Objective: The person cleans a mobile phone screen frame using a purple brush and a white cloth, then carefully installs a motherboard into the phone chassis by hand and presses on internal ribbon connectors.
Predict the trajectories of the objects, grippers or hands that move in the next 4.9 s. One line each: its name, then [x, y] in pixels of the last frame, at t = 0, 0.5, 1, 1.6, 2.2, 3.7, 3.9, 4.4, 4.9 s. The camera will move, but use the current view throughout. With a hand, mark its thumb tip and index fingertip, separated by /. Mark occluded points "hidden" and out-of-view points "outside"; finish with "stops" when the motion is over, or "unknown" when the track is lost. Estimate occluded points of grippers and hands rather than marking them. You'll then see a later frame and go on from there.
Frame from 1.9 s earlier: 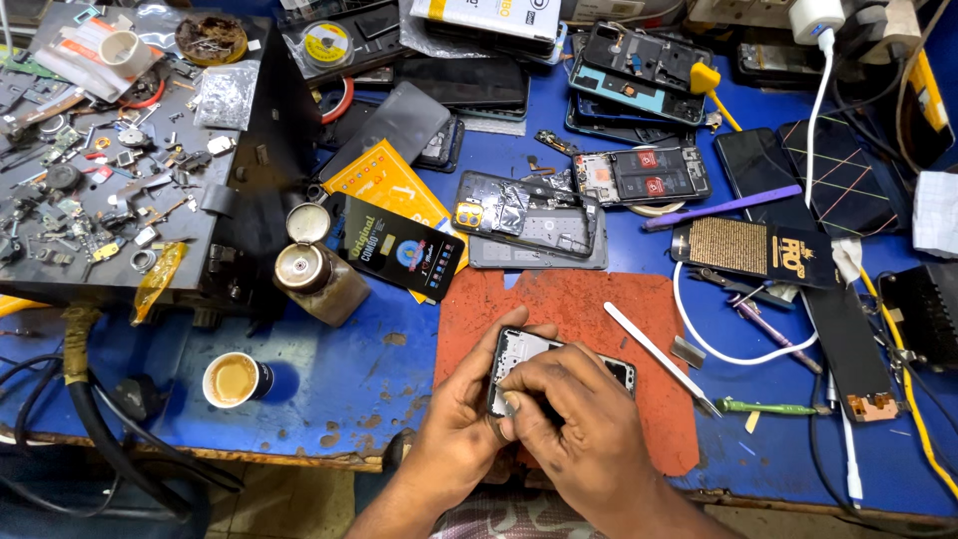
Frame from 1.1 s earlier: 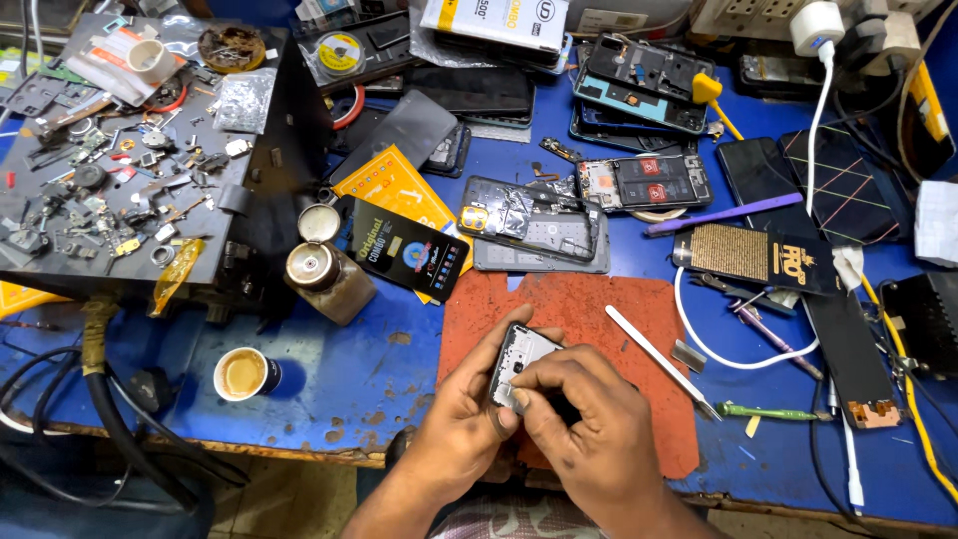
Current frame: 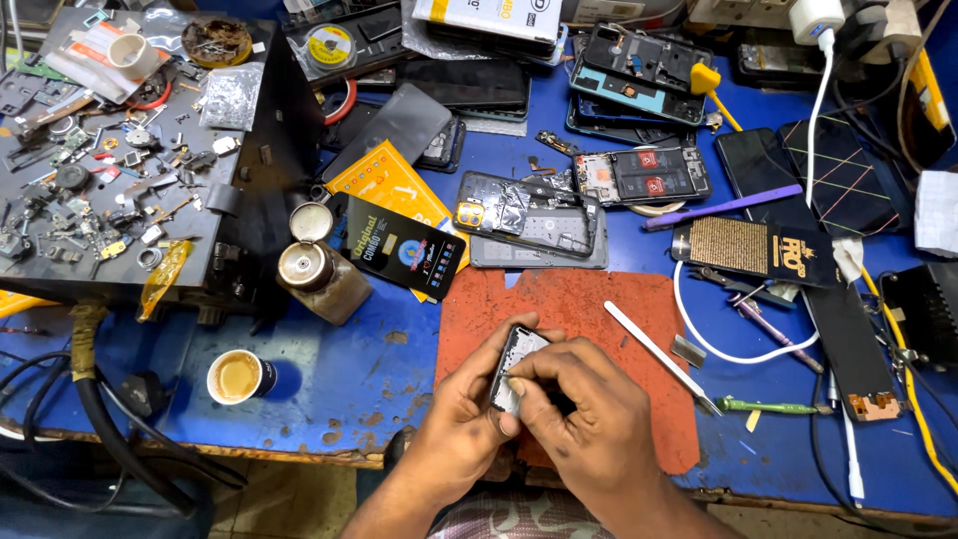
black and silver phone screen frame: [542, 383] [542, 384] [537, 382] [536, 384] [528, 424] [495, 426] stops
small metal scraper blade: [506, 380] [505, 373] [510, 353] [525, 335] [484, 358] [483, 330] [478, 336] [475, 348] [484, 340]
left hand: [516, 421]/[529, 316] [513, 425]/[529, 317] [525, 420]/[522, 318] [525, 426]/[524, 320] [463, 378]/[512, 304] [453, 334]/[518, 314] [452, 333]/[514, 316] [457, 328]/[524, 306] [457, 334]/[513, 340]
right hand: [519, 387]/[526, 373] [520, 380]/[524, 365] [525, 359]/[529, 344] [536, 337]/[542, 332] [505, 370]/[505, 348] [493, 332]/[496, 318] [489, 339]/[492, 324] [487, 358]/[492, 341] [494, 344]/[501, 333]

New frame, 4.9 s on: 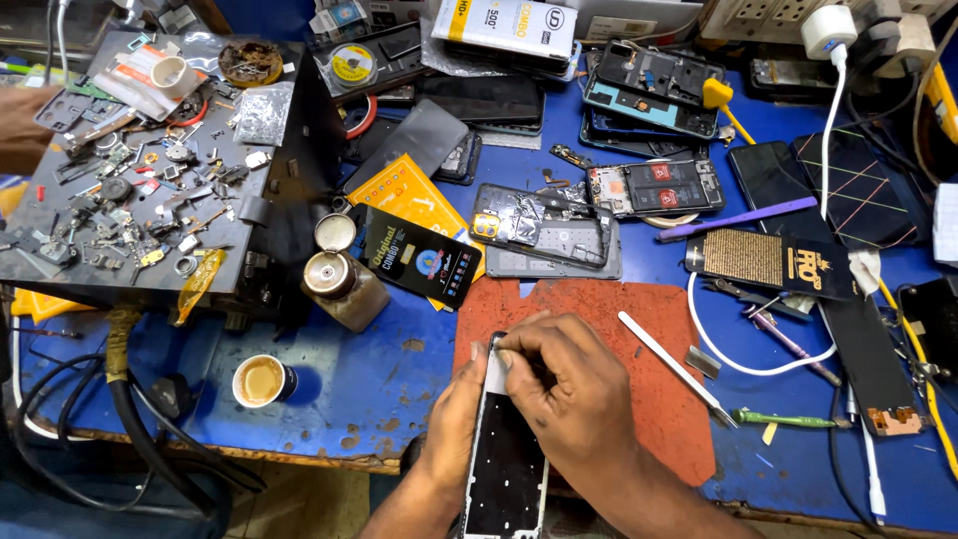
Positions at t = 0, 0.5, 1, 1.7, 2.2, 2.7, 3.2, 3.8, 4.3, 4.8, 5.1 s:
black and silver phone screen frame: [507, 442] [504, 443] [491, 422] [492, 418] [493, 417] [495, 419] [494, 419] [493, 423] [495, 429] [496, 437] [492, 440]
small metal scraper blade: [497, 350] [502, 353] [441, 502] [425, 517] [422, 518] [424, 507] [425, 517] [436, 490] [450, 463] [468, 433] [456, 456]
left hand: [471, 345]/[526, 350] [471, 344]/[533, 340] [470, 331]/[540, 341] [474, 330]/[545, 344] [474, 331]/[544, 345] [475, 332]/[544, 346] [475, 332]/[542, 344] [473, 334]/[539, 344] stops
right hand: [507, 355]/[514, 344] [515, 363]/[518, 349] [462, 500]/[462, 486] [455, 517]/[438, 503] [446, 506]/[434, 498] [434, 499]/[442, 489] [448, 511]/[443, 501] [454, 491]/[456, 479] [467, 466]/[467, 455] [476, 439]/[481, 424] [471, 456]/[469, 443]

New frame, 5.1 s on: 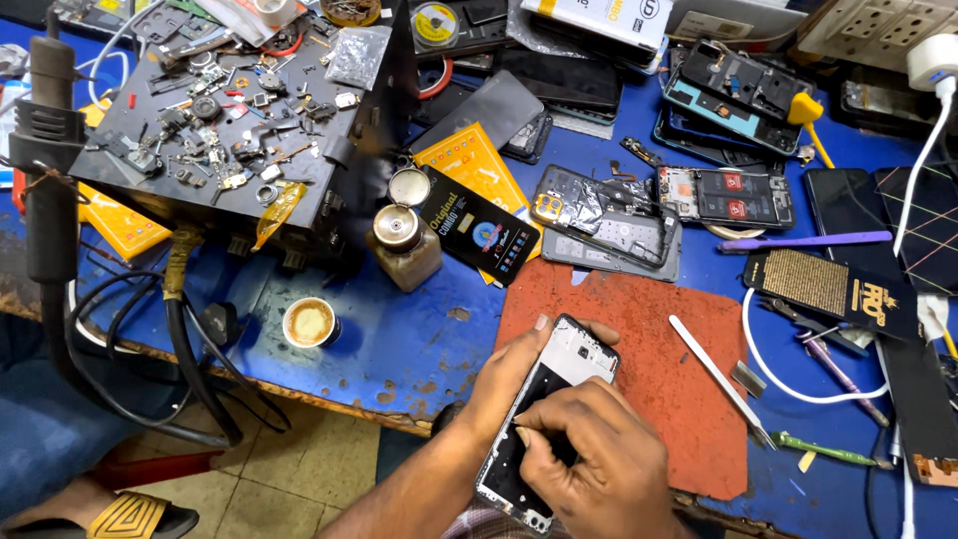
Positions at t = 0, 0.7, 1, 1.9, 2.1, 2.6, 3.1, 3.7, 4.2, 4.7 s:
black and silver phone screen frame: [545, 419] [543, 425] [542, 431] [623, 417] [621, 413] [610, 374] [598, 360] stops
small metal scraper blade: [516, 427] [546, 384] [582, 387] hidden hidden hidden [620, 315] [613, 307] [611, 311] [611, 319]
left hand: [545, 317]/[602, 338] [542, 323]/[603, 345] [556, 319]/[616, 327] [617, 490]/[556, 320] [653, 509]/[598, 346] [644, 331]/[625, 276] [615, 308]/[617, 268] [607, 304]/[610, 264] stops
right hand: [530, 430]/[534, 416] [553, 390]/[564, 384] [594, 393]/[602, 382] [679, 412]/[664, 403] [669, 418]/[652, 407] [700, 379]/[696, 370] [636, 331]/[632, 312] [627, 321]/[631, 303] [623, 329]/[628, 310] [623, 333]/[624, 314]

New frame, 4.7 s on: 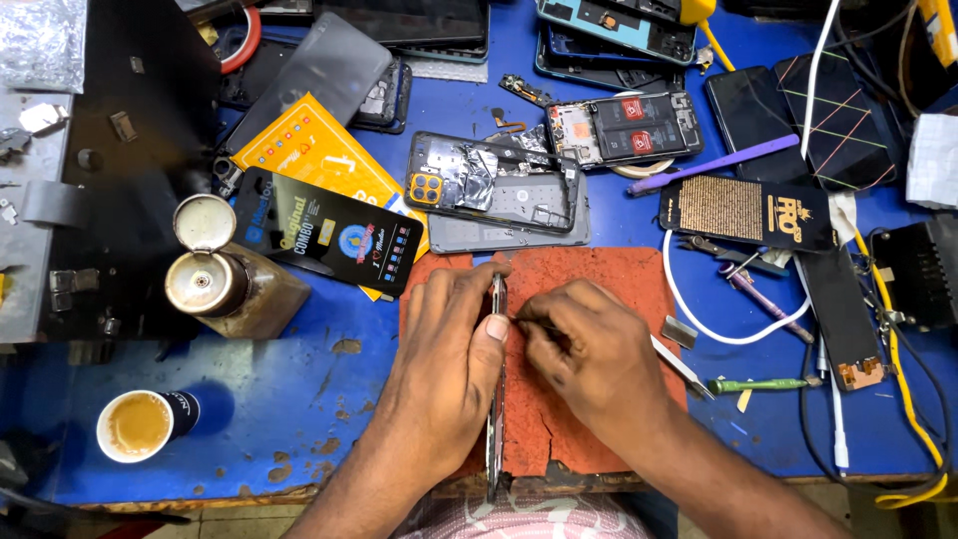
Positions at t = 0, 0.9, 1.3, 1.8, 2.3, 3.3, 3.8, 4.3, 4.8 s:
small metal scraper blade: [515, 320] [515, 356] [513, 373] [510, 398] [513, 421] [518, 327] [510, 338] [511, 343] [513, 365]
right hand: [531, 334]/[528, 312] [534, 371]/[534, 349] [531, 391]/[532, 372] [528, 415]/[528, 396] [528, 440]/[529, 421] [540, 340]/[531, 322] [532, 351]/[526, 332] [532, 355]/[528, 334] [534, 378]/[529, 357]

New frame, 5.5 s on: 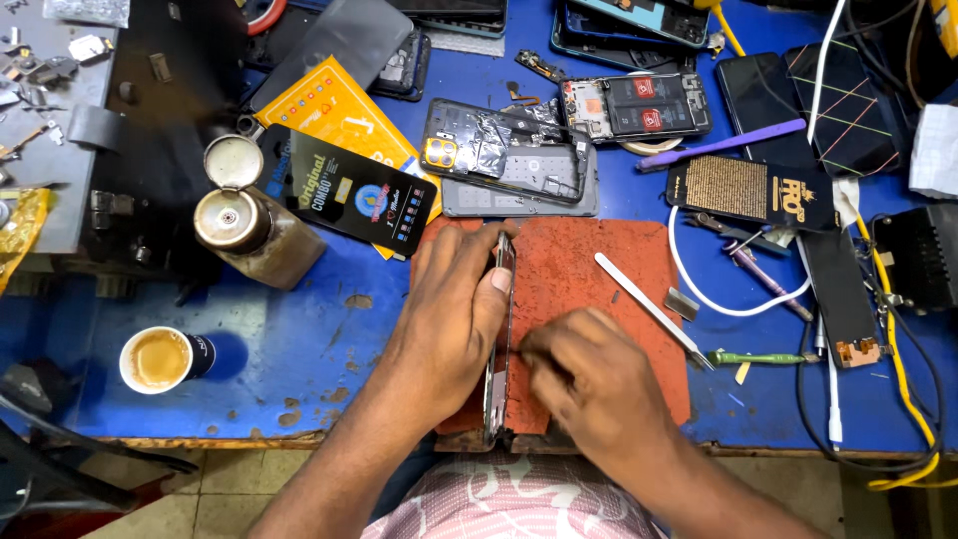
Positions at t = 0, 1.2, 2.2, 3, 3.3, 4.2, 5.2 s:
small metal scraper blade: [516, 352] [518, 370] [515, 389] [513, 392] [514, 371] [515, 419] [570, 370]
right hand: [536, 366]/[530, 347] [541, 383]/[532, 366] [528, 402]/[528, 385] [528, 408]/[524, 386] [533, 388]/[531, 370] [527, 433]/[529, 411] [574, 381]/[576, 365]

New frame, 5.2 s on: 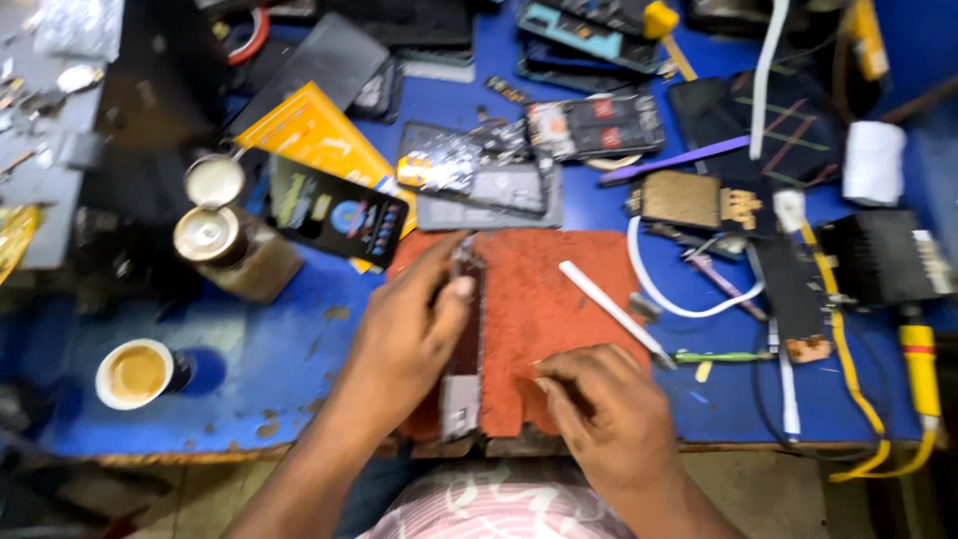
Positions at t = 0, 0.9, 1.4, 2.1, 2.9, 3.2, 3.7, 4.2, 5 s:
black and silver phone screen frame: [464, 344] [458, 297] [473, 292] [434, 296] [403, 285] [432, 303] [415, 301] [401, 288] [389, 300]
small metal scraper blade: [536, 367] [557, 368] [557, 368] [557, 368] [557, 368] [557, 368] [557, 368] [557, 368] hidden
purple brush: [677, 159] [659, 146] [540, 248] [503, 271] [629, 328] [597, 271] [600, 307] [570, 402] [476, 364]
left hand: [463, 282]/[459, 233] [448, 305]/[441, 248] [472, 295]/[480, 264] [444, 297]/[436, 256] [406, 291]/[401, 249] [435, 301]/[436, 265] [416, 305]/[423, 268] [404, 288]/[399, 243] [238, 285]/[375, 229]
right hand: [547, 383]/[548, 366] [694, 141]/[684, 135] [565, 270]/[564, 246] [550, 299]/[550, 266] [637, 351]/[639, 319] [573, 309]/[583, 270] [589, 330]/[607, 269] [563, 424]/[582, 415] [486, 387]/[508, 375]

